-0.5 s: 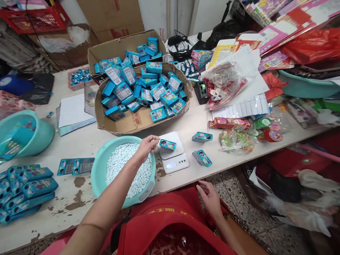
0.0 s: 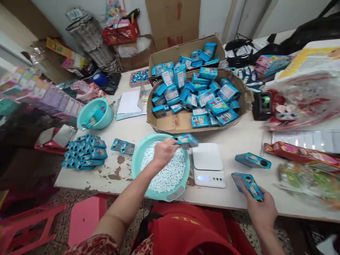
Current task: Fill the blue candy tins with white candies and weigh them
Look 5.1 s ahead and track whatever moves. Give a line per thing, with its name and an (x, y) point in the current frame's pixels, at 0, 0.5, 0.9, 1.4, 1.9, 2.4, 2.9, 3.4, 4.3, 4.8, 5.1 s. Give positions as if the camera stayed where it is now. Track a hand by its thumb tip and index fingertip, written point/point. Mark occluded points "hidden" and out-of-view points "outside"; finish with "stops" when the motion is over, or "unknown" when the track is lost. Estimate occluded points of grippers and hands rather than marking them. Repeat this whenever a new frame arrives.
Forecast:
blue candy tin: (186, 140) (134, 131) (131, 133) stops
blue candy tin: (248, 186) (217, 160) (211, 164) (170, 173) (166, 170) (169, 167) (211, 156) stops
blue candy tin: (160, 111) (160, 111) (160, 111) (160, 111) (160, 111) (160, 111) (160, 111) (163, 118) (193, 204) (192, 184) (177, 169)
handful of white candies: hidden hidden hidden hidden hidden hidden hidden hidden hidden (160, 166) (153, 163)
left hand: (179, 145)/(178, 144) (132, 132)/(130, 134) (176, 161)/(175, 161) (147, 153)/(150, 158) (146, 150)/(152, 159) (147, 142)/(152, 151) (157, 125)/(157, 119) (159, 118)/(157, 111) (164, 163)/(157, 160) (162, 155)/(163, 156) (154, 151)/(155, 155)
right hand: (244, 185)/(255, 186) (215, 160)/(220, 157) (208, 166)/(214, 161) (168, 177)/(171, 169) (164, 173)/(166, 166) (166, 171)/(169, 164) (210, 157)/(214, 153) (212, 167)/(222, 155) (185, 211)/(191, 200) (181, 188)/(189, 179) (169, 172)/(172, 165)

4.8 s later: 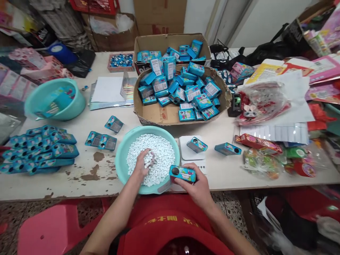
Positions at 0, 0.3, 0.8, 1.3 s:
blue candy tin: (183, 174) (165, 161) (156, 161) (158, 163)
handful of white candies: (148, 159) (143, 156) (143, 153) (147, 155)
left hand: (150, 148)/(150, 149) (143, 144)/(145, 147) (141, 140)/(142, 144) (146, 139)/(147, 145)
right hand: (175, 178)/(181, 168) (161, 164)/(163, 156) (153, 163)/(155, 156) (152, 165)/(155, 157)

